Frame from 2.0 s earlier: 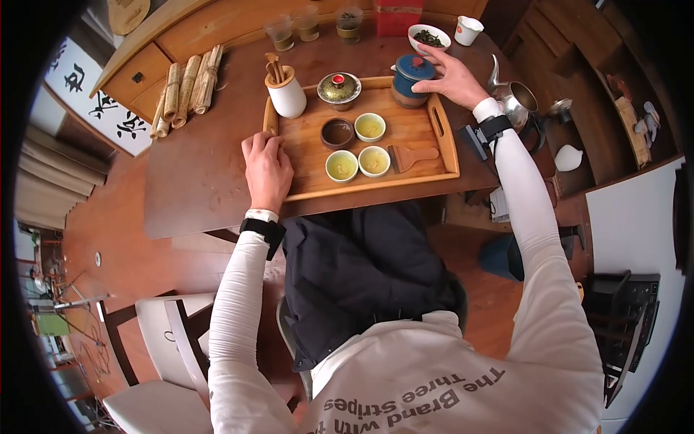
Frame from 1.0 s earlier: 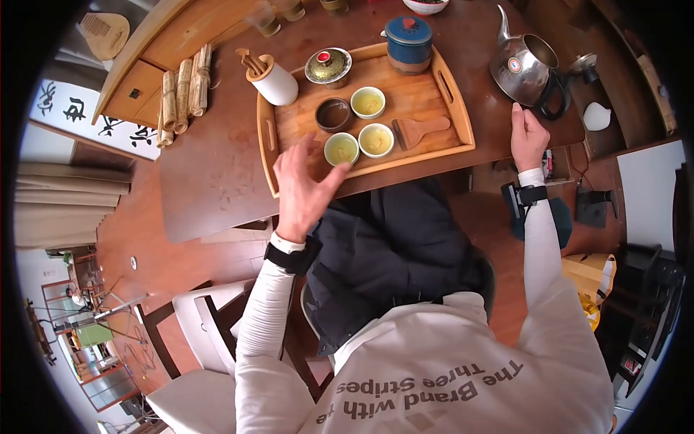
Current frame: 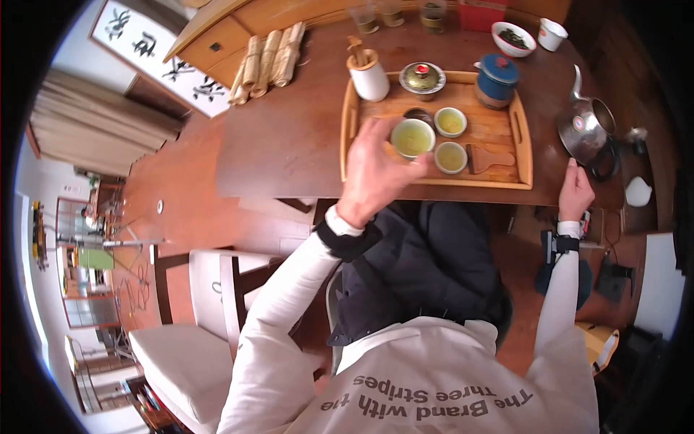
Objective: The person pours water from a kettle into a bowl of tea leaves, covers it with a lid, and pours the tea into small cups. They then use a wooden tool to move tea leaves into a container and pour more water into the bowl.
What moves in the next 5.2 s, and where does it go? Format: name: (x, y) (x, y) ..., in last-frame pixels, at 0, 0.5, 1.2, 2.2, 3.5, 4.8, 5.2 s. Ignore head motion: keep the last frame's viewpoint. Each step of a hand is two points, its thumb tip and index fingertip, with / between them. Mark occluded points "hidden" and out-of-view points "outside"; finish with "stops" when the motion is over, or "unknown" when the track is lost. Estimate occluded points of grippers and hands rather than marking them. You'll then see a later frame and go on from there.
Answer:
pale green teacup: (412, 139) (417, 90) (439, 59) (516, 281) (619, 108) (418, 150) (434, 150)
left hand: (424, 158)/(401, 124) (428, 116)/(404, 60) (456, 82)/(410, 22) (487, 370)/(497, 200) (611, 116)/(600, 87) (414, 162)/(396, 141) (453, 171)/(439, 137)

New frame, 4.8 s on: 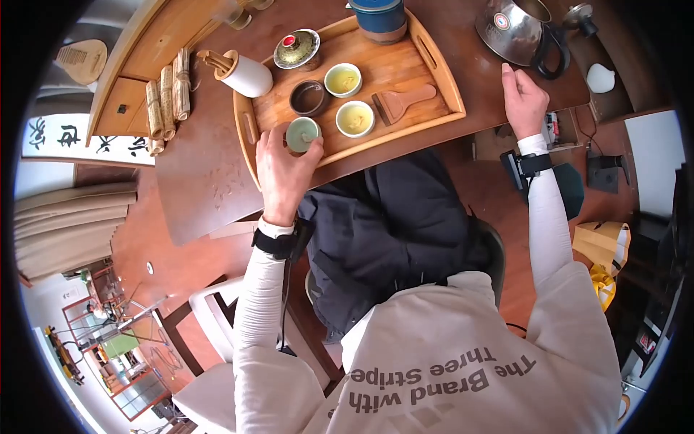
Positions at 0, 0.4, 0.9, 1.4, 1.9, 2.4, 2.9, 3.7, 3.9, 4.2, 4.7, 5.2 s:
pale green teacup: (355, 119) (355, 119) (357, 117) (291, 98) (286, 97) (282, 90) (317, 107) (345, 123) stops
pale green teacup: (343, 80) (343, 80) (343, 80) (343, 80) (343, 80) (343, 80) (343, 80) (343, 80) (343, 81) (342, 79) (280, 87) (278, 87)
left hand: (317, 142)/(291, 129) (359, 135)/(325, 107) (369, 127)/(342, 111) (310, 106)/(282, 89) (293, 110)/(279, 77) (286, 108)/(293, 71) (339, 116)/(305, 95) (362, 112)/(323, 83) (356, 92)/(322, 69) (358, 88)/(327, 73) (299, 98)/(271, 76) (274, 105)/(276, 66)
right hand: (503, 66)/(511, 84) (503, 66)/(513, 86) (506, 65)/(515, 86) (503, 57)/(514, 80) outside/(431, 7) outside/(424, 17) outside/(426, 16) (418, 2)/(421, 18) (415, 4)/(410, 20) (416, 3)/(416, 18) stops

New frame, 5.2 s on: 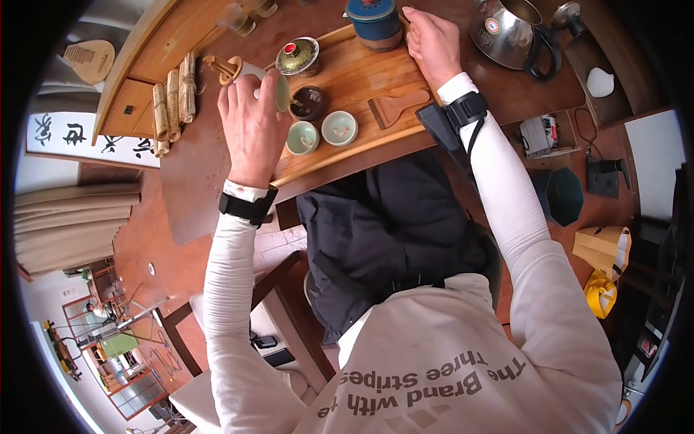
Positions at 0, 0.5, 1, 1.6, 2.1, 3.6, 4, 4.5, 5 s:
pale green teacup: (279, 92) (296, 82) (349, 83) stops
dark brown teacup: (307, 103) hidden hidden (306, 102) (291, 93) outside (546, 5) outside (301, 99)
left hand: (275, 109)/(276, 72) (313, 95)/(285, 67) (356, 96)/(332, 74) (324, 114)/(295, 98) (309, 101)/(285, 90) outside outside (386, 2)/outside (316, 107)/(284, 95)
right hand: (408, 10)/(411, 25) (404, 12)/(406, 28) (404, 11)/(409, 30) (404, 11)/(410, 30) (404, 11)/(405, 27) (398, 20)/(399, 19) (403, 15)/(397, 24) (402, 13)/(397, 27) (400, 14)/(395, 30)

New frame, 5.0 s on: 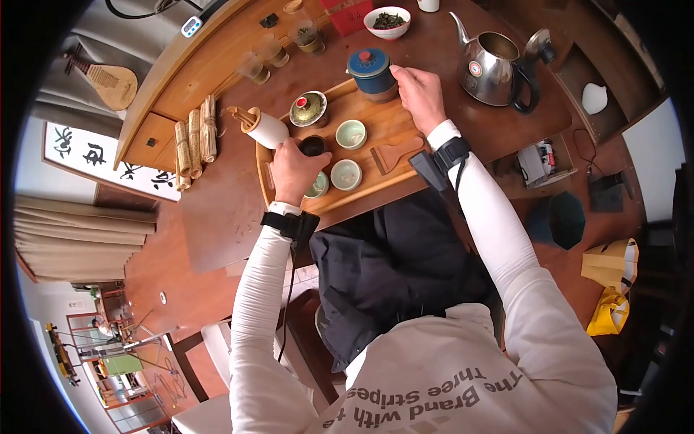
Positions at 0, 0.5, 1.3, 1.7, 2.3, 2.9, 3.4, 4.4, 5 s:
left hand: (326, 155)/(298, 144) (277, 173)/(274, 169) (304, 174)/(296, 153) (305, 177)/(300, 160) (279, 191)/(276, 177) (276, 190)/(269, 178) (276, 191)/(271, 180) stops
right hand: (393, 69)/(390, 84) (393, 68)/(400, 86) (330, 116)/(345, 114) (333, 128)/(341, 122) (362, 81)/(368, 71) (307, 124)/(284, 90) (330, 107)/(329, 94) (420, 147)/(384, 132) (496, 104)/(498, 102)

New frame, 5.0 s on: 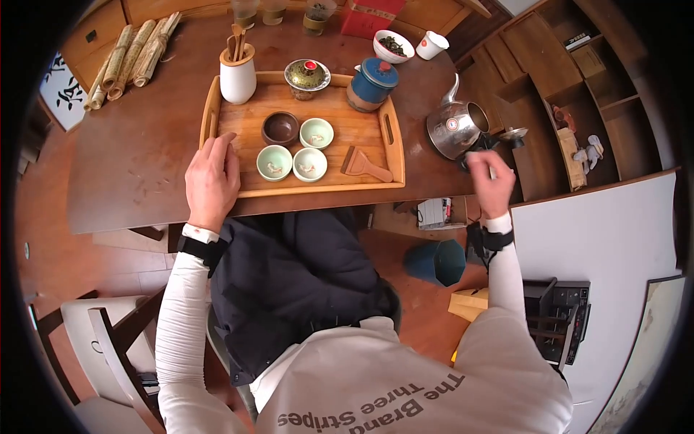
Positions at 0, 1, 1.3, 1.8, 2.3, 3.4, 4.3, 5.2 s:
wooden tea brush: (364, 165) (364, 165) (361, 163) (360, 158) (380, 164) stops
left hand: (230, 149)/(233, 136) (232, 150)/(234, 137) (232, 151)/(234, 138) (232, 152)/(233, 139) (233, 151)/(234, 139) (272, 133)/(259, 137) (313, 91)/(289, 58) (246, 52)/(227, 38)
right hand: (473, 160)/(472, 159) (403, 134)/(402, 131) (382, 175)/(376, 158) (384, 168)/(374, 153) (403, 168)/(393, 151) (425, 145)/(418, 162) stops

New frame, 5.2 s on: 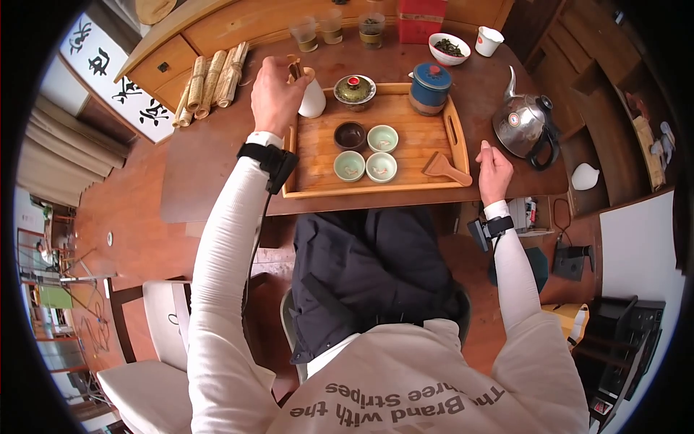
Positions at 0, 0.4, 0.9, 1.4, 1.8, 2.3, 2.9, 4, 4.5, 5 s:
bamboo tea scoop: hidden hidden hidden hidden (294, 71) (297, 71) (299, 70) (209, 201) (243, 245) (237, 192)
thin bamboo tea tool: hidden hidden hidden hidden hidden hidden hidden (304, 69) (304, 58) (315, 28)
left hand: (304, 76)/(286, 66) (294, 64)/(294, 57) (289, 62)/(284, 60) (296, 64)/(292, 59) (288, 59)/(290, 53) (293, 60)/(296, 51) (292, 63)/(290, 48) (181, 167)/(175, 149) (233, 226)/(231, 203) (233, 188)/(252, 193)
right hand: (484, 143)/(481, 161) (484, 142)/(480, 160) (483, 143)/(480, 161) (482, 143)/(480, 160) (483, 143)/(480, 160) (482, 142)/(479, 159) (481, 144)/(478, 160) (309, 72)/(317, 64) (300, 52)/(310, 52) outside

